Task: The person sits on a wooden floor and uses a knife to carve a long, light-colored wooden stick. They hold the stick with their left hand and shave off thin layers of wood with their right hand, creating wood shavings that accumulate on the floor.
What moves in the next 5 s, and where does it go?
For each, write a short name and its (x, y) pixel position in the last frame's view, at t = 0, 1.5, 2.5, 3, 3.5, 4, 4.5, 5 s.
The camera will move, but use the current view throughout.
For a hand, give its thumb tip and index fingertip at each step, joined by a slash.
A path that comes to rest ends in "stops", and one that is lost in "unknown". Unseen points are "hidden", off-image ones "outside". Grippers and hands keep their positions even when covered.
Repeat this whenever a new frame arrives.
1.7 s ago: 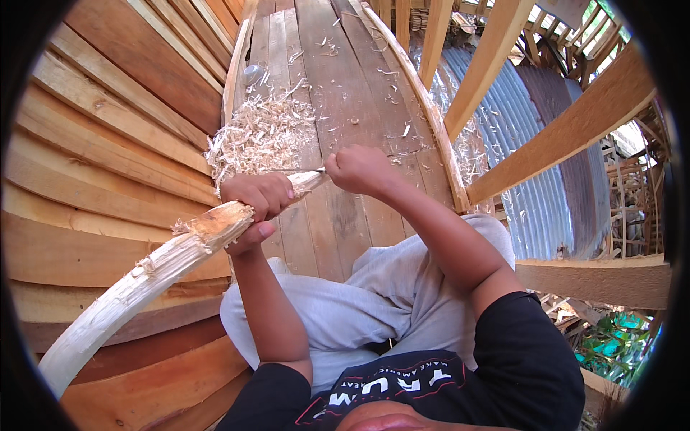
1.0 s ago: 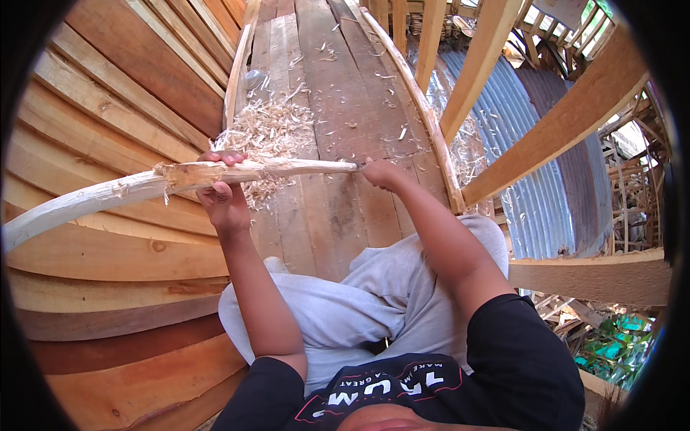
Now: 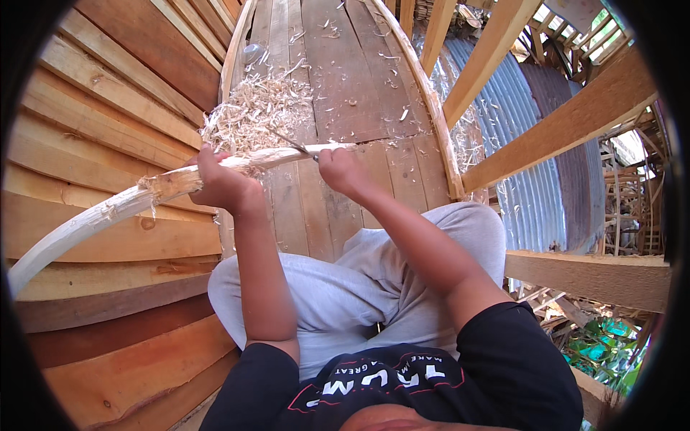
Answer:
long pale wooden stick: (167, 185) (170, 176) (184, 169) (207, 173) (195, 180) (205, 185) stops
carving knife: (304, 151) (307, 148) (313, 142) (347, 141) (310, 143) (315, 145) (322, 150) (327, 153)
left hand: (207, 148)/(204, 152) (214, 140)/(205, 148) (220, 141)/(210, 144) (257, 140)/(242, 146) (236, 149)/(224, 155) (244, 150)/(227, 157) stops
right hand: (327, 149)/(331, 163) (328, 143)/(333, 154) (328, 146)/(334, 158) (353, 150)/(358, 156) (330, 144)/(335, 155) (334, 144)/(339, 153) stops

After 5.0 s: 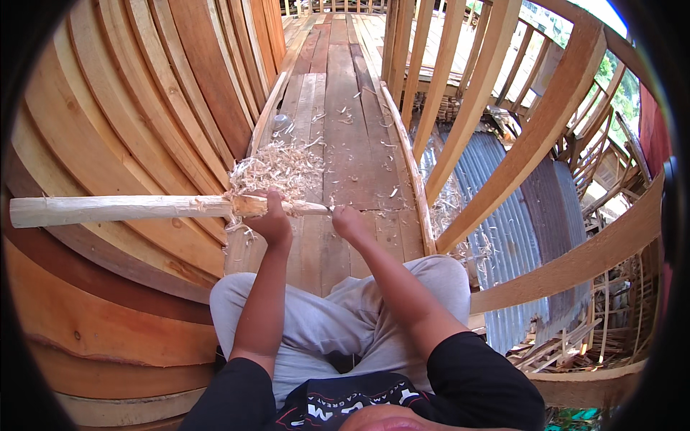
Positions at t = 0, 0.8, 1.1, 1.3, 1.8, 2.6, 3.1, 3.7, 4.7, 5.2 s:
long pale wooden stick: (239, 206) (237, 203) (229, 202) (235, 204) (228, 205) (242, 209) (224, 206) (236, 193) (221, 196) (226, 195)
carving knife: (329, 211) (312, 204) (325, 206) (309, 204) (304, 204) (322, 208) (320, 208) (309, 207) stops
left hand: (272, 188)/(260, 190) (271, 188)/(260, 190) (262, 186)/(253, 188) (267, 188)/(257, 189) (262, 189)/(254, 191) (276, 191)/(265, 194) (260, 189)/(250, 196) (272, 178)/(263, 184) (257, 179)/(253, 184) (261, 178)/(258, 183)

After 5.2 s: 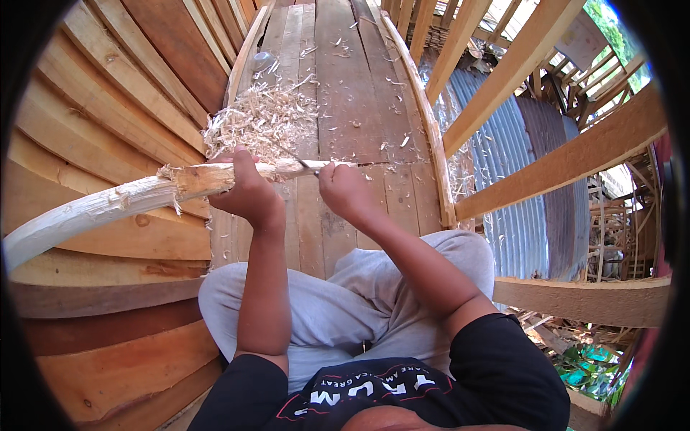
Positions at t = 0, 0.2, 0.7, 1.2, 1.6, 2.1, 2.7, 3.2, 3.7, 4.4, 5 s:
long pale wooden stick: (192, 181) (187, 174) (214, 168) (215, 177) (210, 175) (204, 170) (188, 174) (193, 175) (209, 172) (218, 177) (222, 172)
carving knife: (303, 164) (327, 162) (358, 165) (350, 172) (351, 166) (355, 168) (320, 164) (322, 160) (327, 163) (310, 164) (343, 163)
left hand: (236, 148)/(233, 155) (235, 146)/(229, 150) (258, 142)/(246, 150) (270, 154)/(251, 159) (268, 156)/(250, 159) (267, 153)/(249, 154) (230, 150)/(216, 156) (240, 150)/(225, 156) (253, 150)/(237, 155) (263, 155)/(245, 159) (270, 148)/(249, 155)
right hand: (332, 164)/(336, 182) (343, 162)/(345, 178) (362, 167)/(365, 175) (352, 171)/(358, 177) (358, 174)/(363, 180) (363, 175)/(366, 180) (337, 163)/(342, 182) (341, 163)/(344, 178) (342, 162)/(347, 176) (335, 168)/(338, 182) (346, 168)/(351, 175)

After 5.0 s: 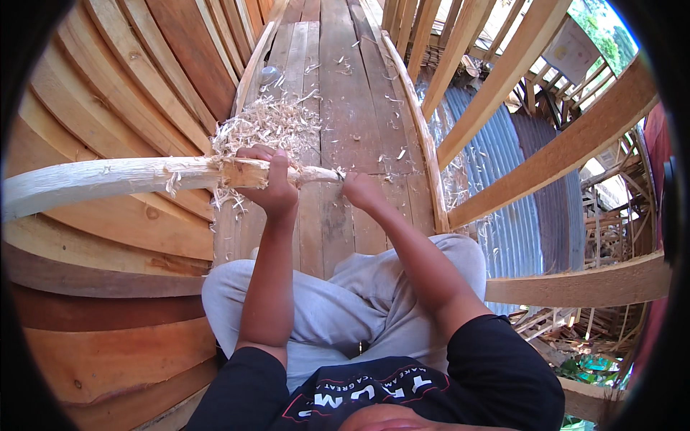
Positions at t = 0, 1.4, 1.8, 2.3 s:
long pale wooden stick: (235, 172) (225, 174) stops
carving knife: (341, 175) (327, 175) stops
left hand: (278, 154)/(260, 159) (261, 152)/(247, 158) (262, 155)/(247, 158) (272, 158)/(255, 160)

